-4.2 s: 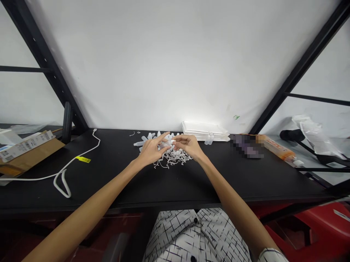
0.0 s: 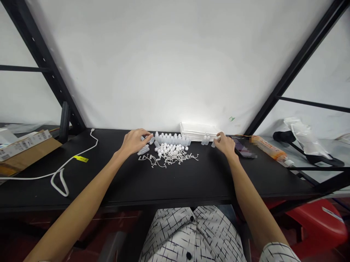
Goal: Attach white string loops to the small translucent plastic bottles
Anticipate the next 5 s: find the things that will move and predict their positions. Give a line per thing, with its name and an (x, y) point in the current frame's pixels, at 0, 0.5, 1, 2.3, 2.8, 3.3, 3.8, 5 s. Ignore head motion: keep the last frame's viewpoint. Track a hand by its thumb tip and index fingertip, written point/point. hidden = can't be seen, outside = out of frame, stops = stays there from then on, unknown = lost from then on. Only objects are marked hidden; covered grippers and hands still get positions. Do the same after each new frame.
small translucent plastic bottle: (143, 151) (144, 148) (147, 138) (153, 137) (156, 138) (167, 144) (168, 144) (161, 143)
left hand: (152, 135)/(151, 138) (147, 150)/(145, 149) (149, 139)/(153, 136) (157, 136)/(159, 134) (159, 140)/(158, 134) (169, 147)/(168, 143) (170, 147)/(169, 143) (167, 143)/(168, 148)
right hand: (217, 140)/(217, 136) (214, 142)/(213, 136) (195, 137)/(193, 136) (165, 152)/(164, 154) (180, 133)/(180, 135) (174, 139)/(175, 140) (172, 140)/(172, 142) (168, 144)/(167, 143)

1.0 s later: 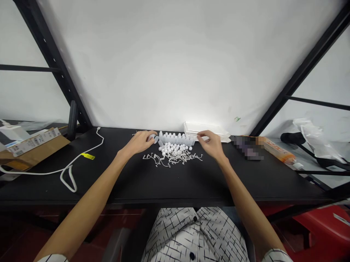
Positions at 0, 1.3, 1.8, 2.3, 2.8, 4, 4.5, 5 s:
small translucent plastic bottle: (153, 138) (159, 137) (162, 138) (173, 144) (174, 144) (167, 143) stops
left hand: (153, 139)/(157, 136) (161, 136)/(163, 134) (164, 139)/(163, 134) (174, 147)/(172, 143) (175, 147)/(174, 142) (172, 143)/(172, 148) (173, 147)/(176, 142) (173, 146)/(176, 141)
right hand: (199, 137)/(197, 136) (170, 152)/(168, 153) (184, 133)/(184, 135) (178, 139)/(180, 140) (177, 140)/(176, 142) (173, 144)/(171, 143) stops

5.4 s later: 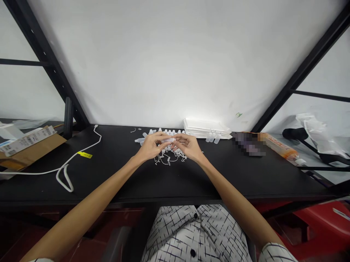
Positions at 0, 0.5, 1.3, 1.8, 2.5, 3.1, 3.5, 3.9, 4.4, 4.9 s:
small translucent plastic bottle: (168, 140) (166, 144) (167, 142) (165, 138) (162, 136) (164, 143) stops
white string loop: hidden hidden hidden hidden (192, 144) (173, 140) (171, 143) stops
left hand: (172, 142)/(175, 138) (172, 143)/(177, 141) (172, 143)/(175, 140) (168, 140)/(171, 135) (168, 137)/(167, 136) (166, 131)/(164, 140) (166, 133)/(164, 142) stops
right hand: (173, 141)/(171, 139) (171, 141)/(175, 141) (171, 141)/(171, 140) (194, 133)/(191, 133) (194, 144)/(191, 145) (176, 139)/(174, 140) (172, 143)/(171, 143) (170, 146)/(169, 143) (171, 141)/(173, 149) (170, 142)/(171, 151)

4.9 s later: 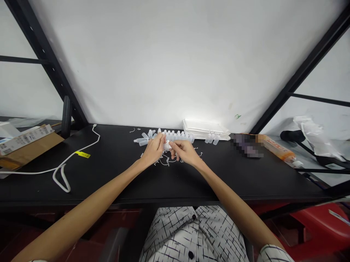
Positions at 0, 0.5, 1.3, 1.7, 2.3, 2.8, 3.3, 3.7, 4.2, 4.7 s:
white string loop: (169, 145) (169, 145) (168, 144) (169, 144) (172, 142) (177, 141) (175, 138) stops
left hand: (165, 136)/(164, 143) (165, 136)/(164, 144) (164, 137)/(164, 144) (165, 137)/(165, 144) (171, 144)/(170, 150) (174, 143)/(172, 148) (171, 140)/(169, 146) (172, 140)/(169, 146) (172, 141)/(170, 146) (174, 142)/(170, 147)
right hand: (169, 143)/(170, 152) (168, 147)/(170, 150) (167, 148)/(169, 152) (167, 148)/(172, 155) (174, 142)/(172, 140) (179, 138)/(180, 137) (180, 136)/(178, 137) (179, 136)/(177, 137) (176, 138)/(176, 140) (175, 138)/(175, 142)

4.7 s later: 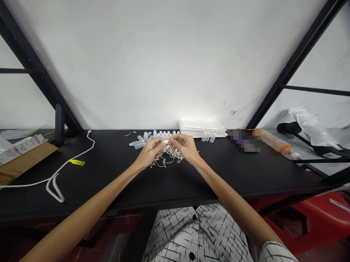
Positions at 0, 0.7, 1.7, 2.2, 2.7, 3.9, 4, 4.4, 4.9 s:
small translucent plastic bottle: (162, 143) (163, 140) (171, 132) (165, 138) (162, 138) (201, 115) (213, 118) (220, 132) (217, 135)
white string loop: (168, 140) (169, 135) (175, 127) (172, 137) (169, 135) hidden hidden hidden hidden
left hand: (167, 143)/(164, 148) (168, 139)/(167, 144) (175, 132)/(173, 138) (169, 140)/(170, 139) (167, 139)/(169, 138) (163, 131)/(164, 123) (155, 128)/(157, 125) (144, 128)/(142, 131) (141, 135)/(137, 139)
right hand: (169, 139)/(169, 143) (172, 136)/(169, 134) (179, 127)/(178, 129) (174, 136)/(172, 136) (170, 133)/(171, 135) (211, 116)/(210, 118) (223, 115)/(223, 116) (226, 129)/(223, 129) (223, 133)/(220, 132)

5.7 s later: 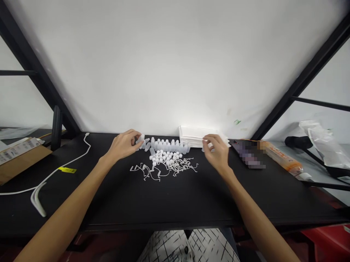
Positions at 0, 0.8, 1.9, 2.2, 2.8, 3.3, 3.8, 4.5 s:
small translucent plastic bottle: (139, 140) (164, 158) (170, 161) (172, 158) (180, 157) (179, 160) (180, 161) (181, 163)
left hand: (143, 141)/(140, 139) (165, 161)/(169, 154) (170, 164)/(175, 154) (171, 161)/(175, 152) (177, 157)/(181, 154) (179, 159)/(183, 156) (180, 159)/(184, 158) (181, 161)/(185, 157)
right hand: (205, 142)/(201, 140) (182, 153)/(179, 154) (177, 160)/(172, 157) (176, 160)/(174, 157) (184, 155)/(179, 163) (183, 160)/(178, 160) (184, 166)/(179, 163) (184, 165)/(179, 165)

